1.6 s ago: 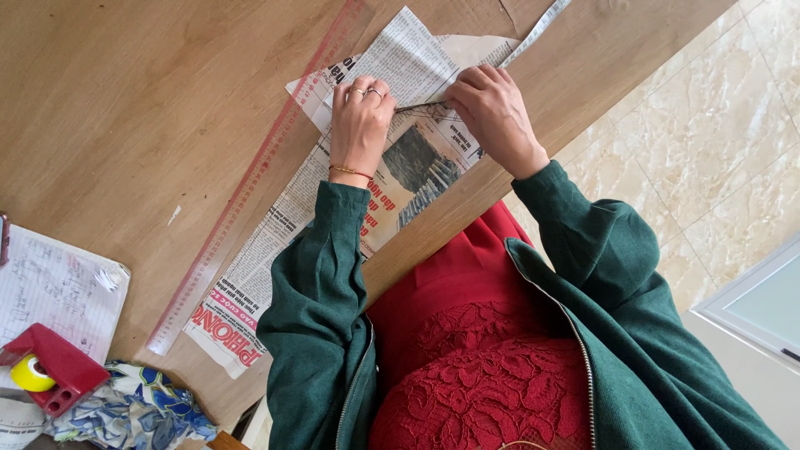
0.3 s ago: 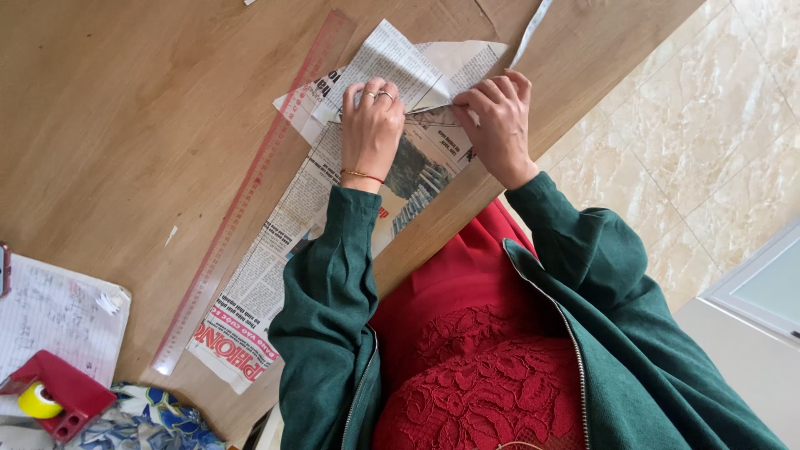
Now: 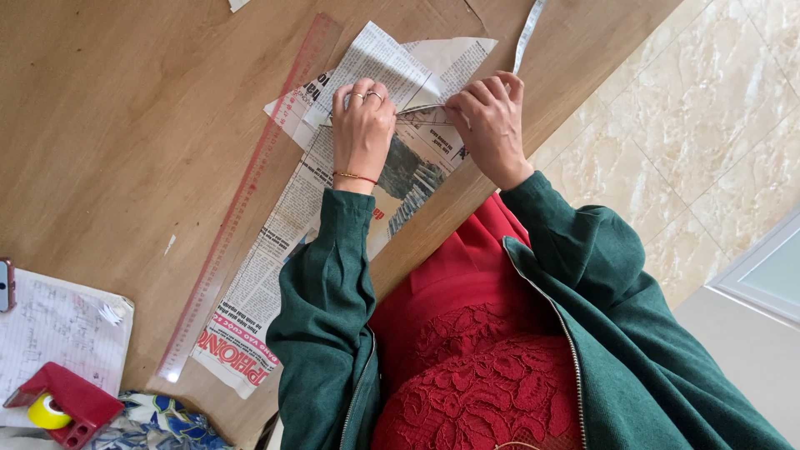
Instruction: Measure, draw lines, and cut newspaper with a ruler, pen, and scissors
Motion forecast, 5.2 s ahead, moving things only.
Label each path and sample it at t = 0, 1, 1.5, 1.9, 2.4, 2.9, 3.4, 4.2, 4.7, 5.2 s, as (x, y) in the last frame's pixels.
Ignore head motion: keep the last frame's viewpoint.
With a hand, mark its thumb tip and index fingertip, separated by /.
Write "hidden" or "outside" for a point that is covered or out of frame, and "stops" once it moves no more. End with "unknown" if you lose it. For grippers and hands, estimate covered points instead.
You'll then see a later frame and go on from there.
folded newspaper pattern: (320, 185) (320, 185) (320, 185) (320, 185) (320, 185) (320, 185) (320, 185) (341, 216) stops
white measuring tape: (519, 56) (525, 74) (519, 100) (520, 101) (520, 105) (519, 101) (517, 89) outside stops
left hand: (389, 102)/(388, 106) (433, 92)/(438, 92) (437, 88)/(437, 94) (436, 88)/(436, 94) (435, 88)/(436, 95) (433, 91)/(437, 94) (433, 111)/(440, 89) (436, 173)/(395, 147) (267, 319)/(227, 339) (261, 330)/(227, 345)
right hand: (443, 103)/(451, 103) (492, 115)/(505, 122) (496, 129)/(501, 138) (496, 132)/(499, 136) (494, 132)/(499, 138) (493, 135)/(500, 141) (496, 132)/(501, 137) (396, 161)/(372, 146) (389, 166)/(365, 155) (388, 157)/(363, 146)

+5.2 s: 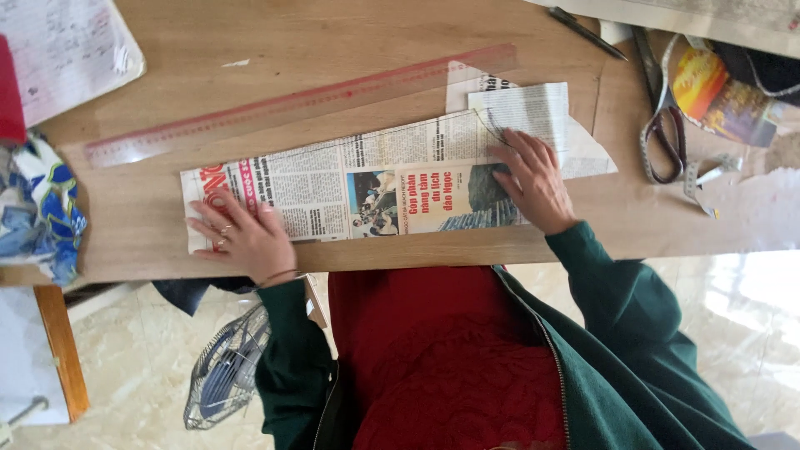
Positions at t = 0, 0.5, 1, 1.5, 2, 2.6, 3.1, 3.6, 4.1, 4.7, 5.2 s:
long translucent red ruler: (304, 105) (304, 105) (358, 130) (412, 155) (478, 257) (470, 269) (475, 272) (450, 239) (329, 187) (305, 188) (297, 185)
black pen: (588, 34) (554, 28) (430, 74) (493, 273) (495, 313) (486, 308) (488, 308) (481, 283) (499, 124) (518, 111) (554, 87)
left hand: (270, 201)/(227, 187) (402, 209)/(380, 169) (404, 206)/(380, 167) (487, 249)/(491, 246) (469, 178)/(471, 159) (483, 186)/(487, 145) (484, 188)/(488, 147) (394, 193)/(411, 190) (227, 219)/(227, 219) (244, 207)/(228, 204) (241, 199)/(227, 196)
right hand: (495, 169)/(491, 145) (579, 44)/(565, 11) (422, 74)/(438, 68) (485, 273)/(496, 242) (489, 298)/(504, 273) (485, 297)/(502, 274) (486, 298)/(502, 275) (476, 251)/(470, 232) (477, 150)/(482, 113) (496, 117)/(494, 99) (522, 81)/(517, 89)

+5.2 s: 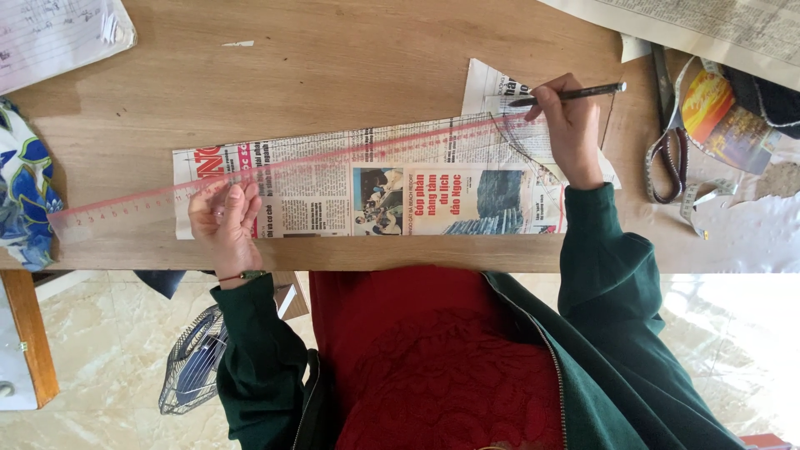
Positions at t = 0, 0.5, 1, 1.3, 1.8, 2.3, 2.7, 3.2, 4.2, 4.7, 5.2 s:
long translucent red ruler: (294, 174) (293, 174) (276, 174) (269, 176) (272, 173) (267, 172) (273, 171) (293, 163) (308, 163) (279, 184) (319, 186)
black pen: (569, 95) (557, 96) (554, 95) (552, 96) (551, 94) (547, 98) (488, 115) (463, 119) (401, 125) (434, 131) (412, 170)
left hand: (239, 186)/(223, 182) (243, 185)/(226, 183) (231, 184)/(217, 184) (225, 186)/(212, 186) (230, 183)/(216, 183) (229, 181)/(216, 181) (231, 179)/(217, 179) (234, 175)/(221, 177) (248, 181)/(237, 182) (217, 198)/(206, 201) (256, 202)/(247, 204)
right hand: (544, 87)/(537, 95) (529, 96)/(531, 102) (528, 95)/(528, 103) (525, 96)/(527, 102) (524, 94)/(527, 103) (515, 97)/(521, 105) (458, 117)/(463, 119) (433, 124)/(440, 125) (374, 122)/(376, 130) (411, 124)/(409, 137) (400, 166)/(389, 159)

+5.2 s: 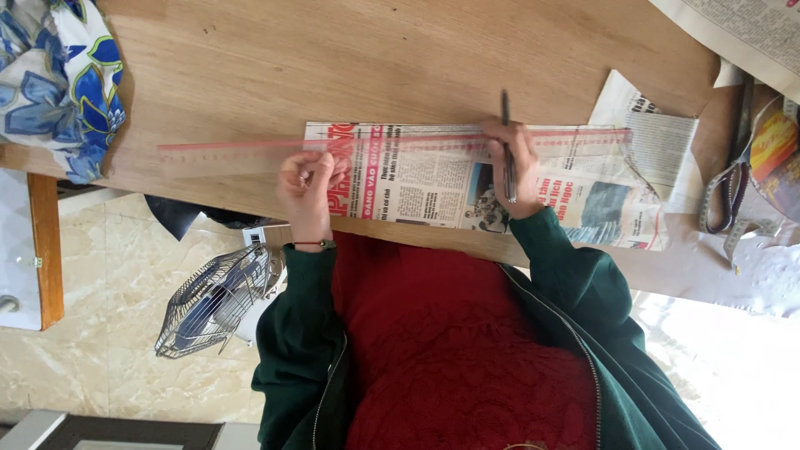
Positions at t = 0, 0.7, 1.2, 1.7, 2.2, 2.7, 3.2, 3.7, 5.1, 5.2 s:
long translucent red ruler: (398, 146) (343, 150) (341, 148) (336, 146) (340, 144) (341, 144) (341, 147) (344, 148) (311, 107) (320, 107)
black pen: (508, 145) (539, 129) (497, 135) (471, 130) (422, 129) (389, 127) (368, 128) (381, 123) (389, 151) (380, 152)
left hand: (329, 154)/(317, 154) (274, 161)/(261, 164) (274, 153)/(261, 157) (274, 149)/(262, 153) (275, 145)/(264, 148) (276, 147)/(265, 151) (276, 148)/(267, 151) (278, 148)/(268, 150) (314, 231)/(293, 205) (313, 230)/(294, 204)
right hand: (494, 138)/(484, 129) (525, 117)/(511, 125) (473, 127)/(473, 131) (442, 127)/(447, 129) (396, 130)/(405, 128) (363, 132)/(375, 131) (339, 131)/(358, 137) (342, 133)/(360, 137) (371, 148)/(372, 141) (362, 144)/(364, 140)

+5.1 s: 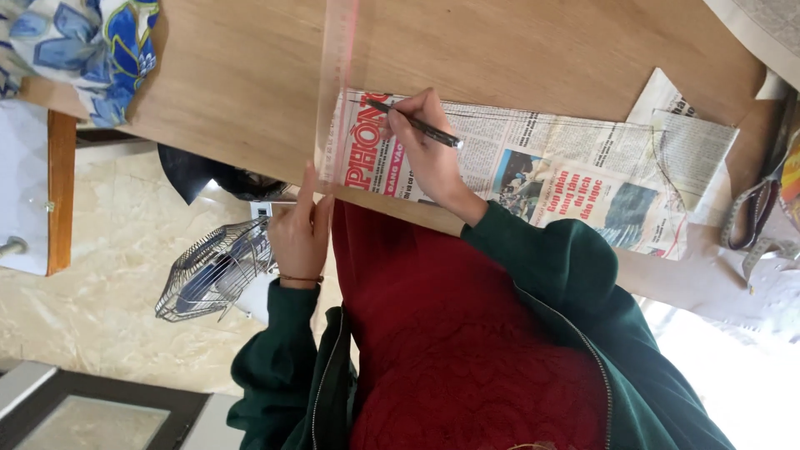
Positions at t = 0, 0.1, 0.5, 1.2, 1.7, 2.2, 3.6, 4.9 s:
folded newspaper pattern: (541, 167) (541, 167) (541, 167) (541, 167) (541, 167) (541, 167) (556, 172) (591, 179)
long translucent red ruler: (338, 69) (345, 70) (348, 73) (346, 79) (342, 82) (341, 85) (524, 44) (692, 95)
black pen: (414, 122) (401, 123) (391, 119) (384, 117) (372, 153) (359, 175) (542, 126) (708, 106)
left hand: (328, 199)/(309, 170) (326, 199)/(310, 169) (328, 198)/(310, 166) (329, 197)/(310, 164) (329, 196)/(312, 162) (327, 196)/(311, 162) (389, 167)/(398, 135) (607, 260)/(638, 227)
right hand: (396, 118)/(397, 110) (387, 113)/(389, 109) (379, 108)/(383, 113) (376, 106)/(379, 111) (363, 141)/(367, 146) (348, 167)/(356, 174) (457, 153)/(454, 138) (637, 248)/(676, 225)

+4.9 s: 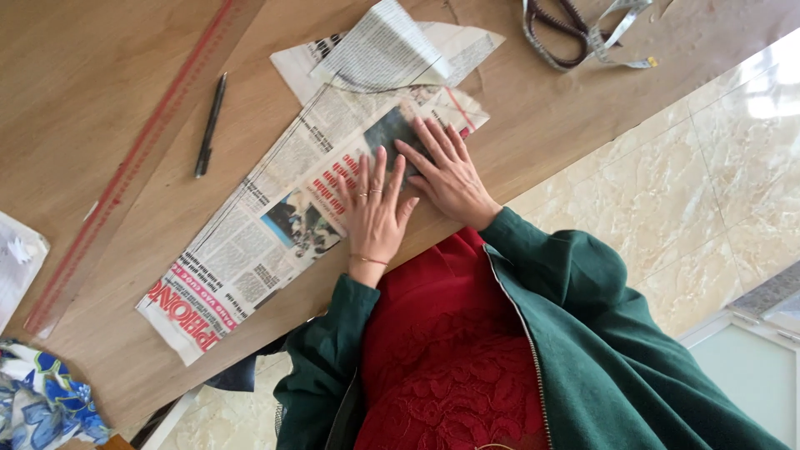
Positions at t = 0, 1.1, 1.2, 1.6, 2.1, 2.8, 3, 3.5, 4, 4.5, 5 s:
folded newspaper pattern: (310, 185) (308, 206) (308, 206) (310, 176) (304, 207) (302, 212) (301, 212) (315, 190) (308, 196) stops
large dark scissors: (554, 25) outside outside (570, 0) (592, 57) (557, 117) (552, 123) (573, 90) (576, 92) (571, 103) (577, 114)
left hand: (416, 200)/(397, 160) (472, 168)/(433, 116) (468, 164)/(431, 119) (433, 146)/(437, 110) (383, 163)/(376, 150) (350, 166)/(347, 152) (347, 167)/(342, 153) (429, 140)/(430, 111) (444, 150)/(452, 119) (432, 144)/(429, 114) (446, 146)/(448, 117)
right hand: (407, 177)/(402, 136) outside outside (599, 59)/(608, 46) (589, 123)/(566, 94) (566, 153)/(535, 138) (560, 156)/(530, 143) (586, 121)/(550, 111) (589, 122)/(554, 113) (579, 133)/(547, 124) (600, 136)/(555, 145)

